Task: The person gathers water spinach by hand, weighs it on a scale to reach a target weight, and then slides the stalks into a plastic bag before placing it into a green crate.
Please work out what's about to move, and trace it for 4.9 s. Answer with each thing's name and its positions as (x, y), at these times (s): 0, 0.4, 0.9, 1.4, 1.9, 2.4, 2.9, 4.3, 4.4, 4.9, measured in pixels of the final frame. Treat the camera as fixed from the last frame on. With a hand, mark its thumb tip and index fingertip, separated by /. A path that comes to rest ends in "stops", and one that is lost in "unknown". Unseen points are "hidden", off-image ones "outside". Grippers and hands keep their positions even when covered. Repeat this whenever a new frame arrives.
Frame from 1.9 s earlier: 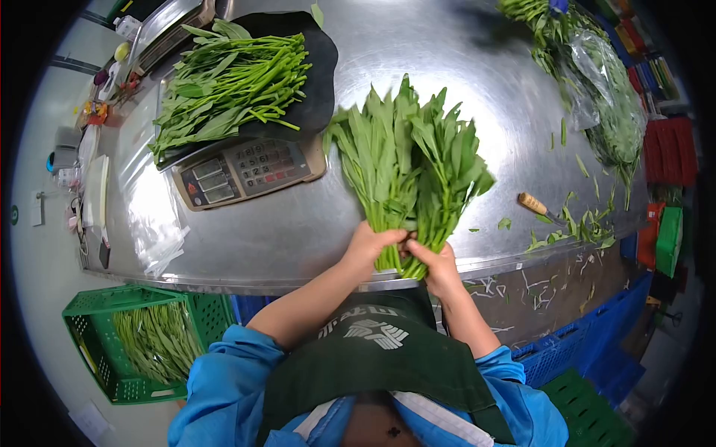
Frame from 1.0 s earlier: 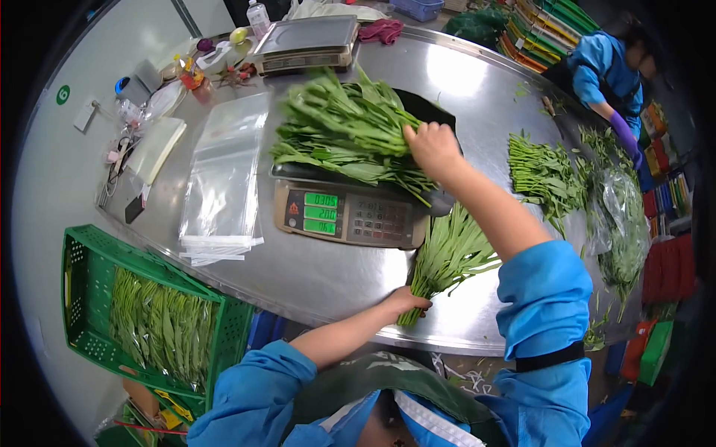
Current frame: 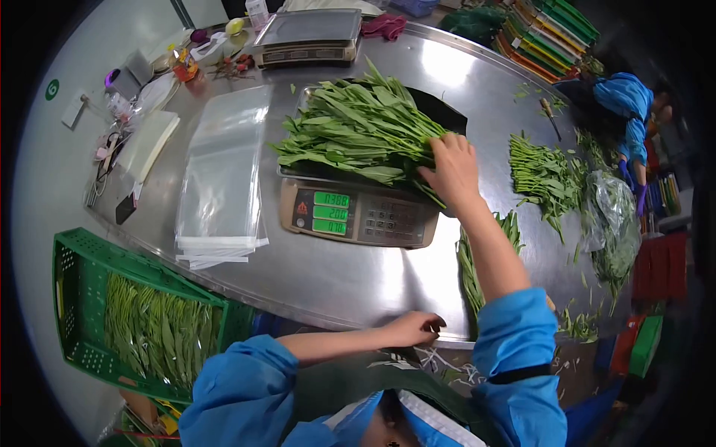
black flexible plastic sheet: (425, 121) (425, 121) (425, 121) (425, 121) (425, 121) (425, 121) (425, 121) (434, 172) (431, 179) (392, 211)
bunch of water spinach: (364, 134) (364, 134) (364, 134) (364, 134) (364, 134) (364, 134) (364, 134) (387, 181) (395, 213) (413, 252)
left hand: (433, 335)/(440, 325) (382, 262)/(388, 250) (410, 190)/(416, 175) (438, 203)/(448, 177) (343, 265)/(344, 254) (324, 167)/(327, 137) (407, 204)/(418, 196) (373, 234)/(383, 222) (375, 180)/(374, 170) (401, 228)/(392, 206)
right hand: (431, 163)/(438, 147) (428, 151)/(432, 121) (442, 143)/(435, 125) (557, 209)/(572, 182) (498, 311)/(524, 294) (436, 186)/(443, 179) (441, 152)/(444, 144) (452, 205)/(433, 198) (464, 206)/(441, 199) (410, 251)/(436, 209)

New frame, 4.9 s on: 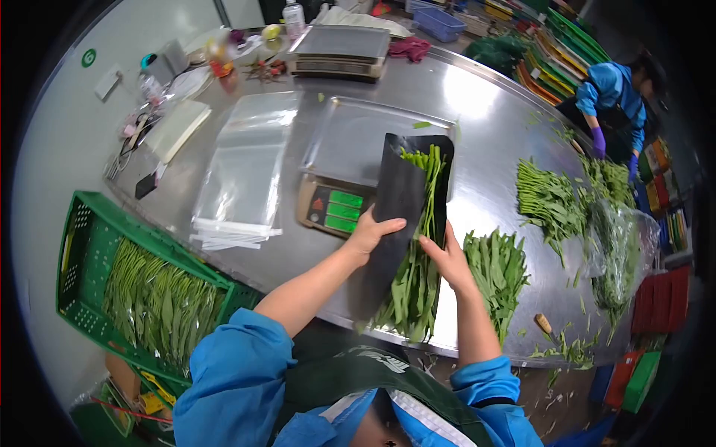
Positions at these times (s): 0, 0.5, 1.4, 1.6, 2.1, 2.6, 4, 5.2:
black flexible plastic sheet: (401, 218) (352, 304) (347, 289) (348, 288) (312, 291) (279, 293) (247, 242) (331, 164)
bunch of water spinach: (416, 257) (366, 303) (360, 259) (359, 258) (311, 268) (270, 276) (239, 257) (210, 209)
clear plastic bag: (246, 165) (246, 165) (246, 165) (246, 165) (249, 166) (256, 212) (247, 248) (229, 183)
left hand: (406, 223)/(400, 206) (232, 222)/(234, 220) (105, 340)/(140, 363) (123, 342)/(139, 355) (233, 211)/(233, 209) (250, 234)/(254, 232) (157, 288)/(171, 302) (85, 194)/(107, 205)
right hand: (412, 246)/(440, 213) (342, 342)/(374, 297) (314, 327)/(358, 302) (313, 326)/(358, 301) unknown

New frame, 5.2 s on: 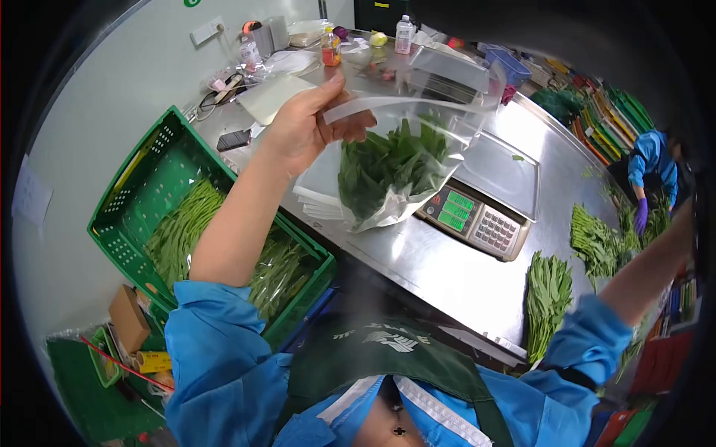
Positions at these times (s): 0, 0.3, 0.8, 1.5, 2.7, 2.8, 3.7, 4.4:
black flexible plastic sheet: (467, 167) (483, 158) (477, 153) stops
bunch of water spinach: (392, 165) (395, 169) (354, 202) (354, 258) (351, 269) (351, 269) (367, 250) (374, 238)
clear plastic bag: (403, 151) (396, 158) (345, 168) (353, 290) (346, 304) (346, 302) (364, 254) (375, 239)
left hand: (333, 75)/(360, 101) (304, 109)/(328, 139) (206, 83)/(238, 76) (331, 350)/(339, 358) (336, 347)/(344, 352) (335, 344)/(342, 348) (320, 275)/(317, 280) (354, 216)/(341, 202)

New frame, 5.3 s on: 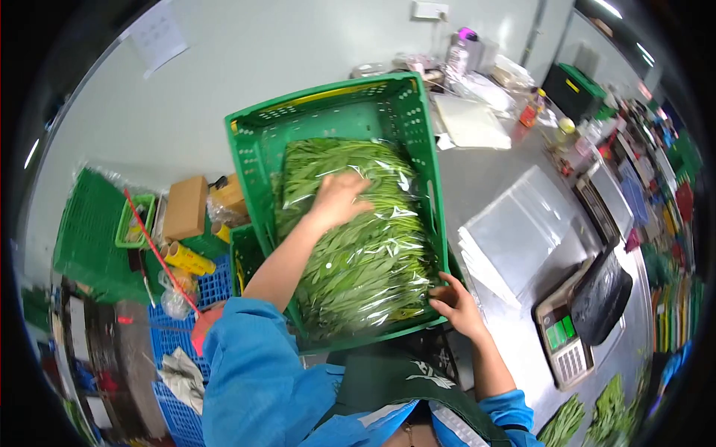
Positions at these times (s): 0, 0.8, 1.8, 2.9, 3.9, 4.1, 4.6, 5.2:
black flexible plastic sheet: (602, 297) (602, 297) (602, 297) (602, 297) (604, 346) (598, 345) stops
bunch of water spinach: (610, 413) (610, 413) (609, 411) (573, 402) (608, 314) (598, 315) stops
left hand: (367, 203)/(365, 178) (519, 327)/(522, 325) (620, 389)/(615, 386) (554, 422)/(543, 439) (603, 346)/(612, 342) (592, 336)/(600, 332) (548, 403)/(547, 402) outside
right hand: (434, 303)/(442, 276) outside (605, 407)/(603, 406) (564, 426)/(561, 412) (610, 357)/(624, 336) (607, 356)/(618, 338) outside outside

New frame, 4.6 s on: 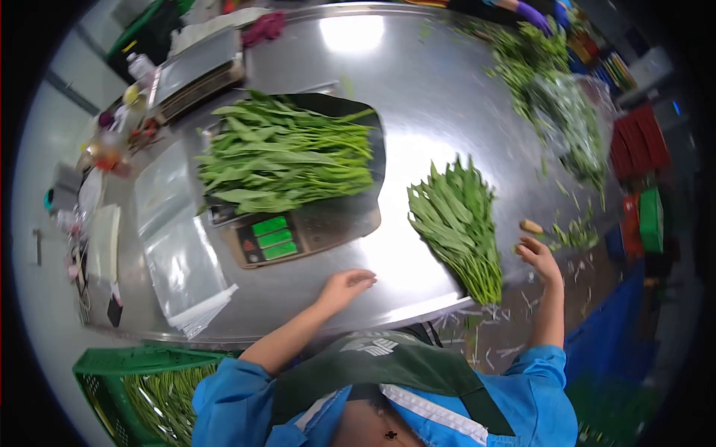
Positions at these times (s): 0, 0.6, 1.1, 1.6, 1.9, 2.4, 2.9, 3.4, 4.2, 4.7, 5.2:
bunch of water spinach: (459, 229) (456, 229) (435, 223) (429, 225) (433, 226) (442, 230) stops
handful of water spinach: hidden hidden (481, 233) (500, 197) (481, 229) (443, 23) hidden hidden hidden hidden hidden
left hand: (368, 283)/(371, 275) (473, 278)/(472, 273) (455, 276)/(454, 271) (456, 276)/(454, 273) (457, 276)/(455, 273) (446, 315)/(435, 286) (259, 299)/(255, 286) (266, 256)/(266, 246) (448, 308)/(453, 302) (466, 304)/(479, 292) (392, 313)/(398, 304)
right hand: (519, 248)/(521, 236) (482, 289)/(479, 282) (488, 270)/(495, 259) (513, 228)/(517, 222) (484, 274)/(494, 265) (409, 131)/(406, 121) (393, 188)/(397, 165) (475, 282)/(480, 279) (486, 278)/(491, 277) (550, 253)/(544, 255) (337, 164)/(320, 156)

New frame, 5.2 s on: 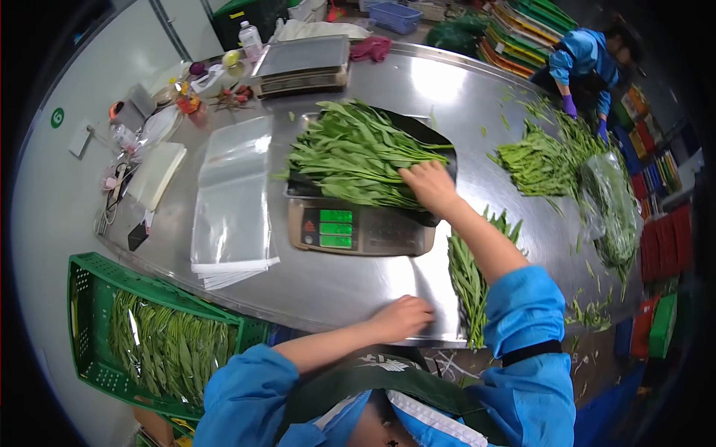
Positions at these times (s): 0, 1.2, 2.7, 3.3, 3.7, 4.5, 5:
black flexible plastic sheet: (403, 159) (411, 234) (299, 311) (280, 309) (272, 305) (218, 245) (191, 76)
bunch of water spinach: (360, 156) (417, 240) (299, 308) (292, 306) (278, 302) (232, 265) (229, 228)
clear plastic bag: (233, 196) (233, 196) (231, 252) (250, 277) (251, 300) (195, 273) (209, 217)
left hand: (420, 326)/(428, 319) (391, 227)/(398, 223) (243, 272)/(247, 267) (236, 319)/(239, 302) (232, 343)/(238, 348) (100, 280)/(114, 305) (83, 213)/(103, 211)
right hand: (418, 182)/(406, 171) (423, 248)/(444, 229) (285, 358)/(278, 322) (286, 308)/(296, 291) (291, 333)/(300, 334) (147, 290)/(152, 275) unknown

